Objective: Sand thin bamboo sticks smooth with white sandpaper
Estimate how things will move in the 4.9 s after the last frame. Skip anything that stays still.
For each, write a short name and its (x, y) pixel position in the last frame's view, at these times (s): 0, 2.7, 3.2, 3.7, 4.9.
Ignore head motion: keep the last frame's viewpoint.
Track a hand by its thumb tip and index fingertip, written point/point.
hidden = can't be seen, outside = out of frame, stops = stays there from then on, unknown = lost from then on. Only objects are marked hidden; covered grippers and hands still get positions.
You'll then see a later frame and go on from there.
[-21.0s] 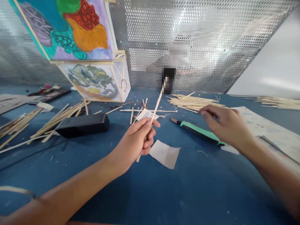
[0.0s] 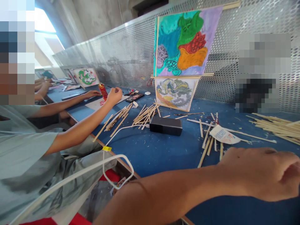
left hand: (297, 165)/(295, 168) (115, 82)/(119, 82) (115, 82)/(119, 83) (122, 88)/(123, 84) (119, 81)/(119, 80)

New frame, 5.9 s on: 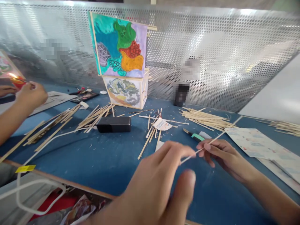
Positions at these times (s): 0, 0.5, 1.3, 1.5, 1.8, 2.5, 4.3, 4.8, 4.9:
thin bamboo stick: (211, 142) (215, 150) (177, 136) (188, 154) (195, 161) (188, 171) (183, 160) stops
larger white sandpaper piece: (159, 146) (159, 146) (159, 146) (159, 146) (159, 146) (179, 135) (179, 169) (216, 153) (223, 149)
left hand: (177, 140)/(175, 133) (181, 152)/(175, 161) (177, 142)/(180, 145) (192, 161)/(196, 162) (205, 177)/(203, 169) (195, 197)/(188, 166) unknown
right hand: (203, 145)/(197, 150) (206, 148)/(204, 162) (219, 145)/(213, 143) (229, 140)/(224, 140) (207, 129)/(205, 124) (185, 131)/(179, 126) (196, 182)/(180, 173) (221, 153)/(207, 141) (217, 144)/(207, 137)

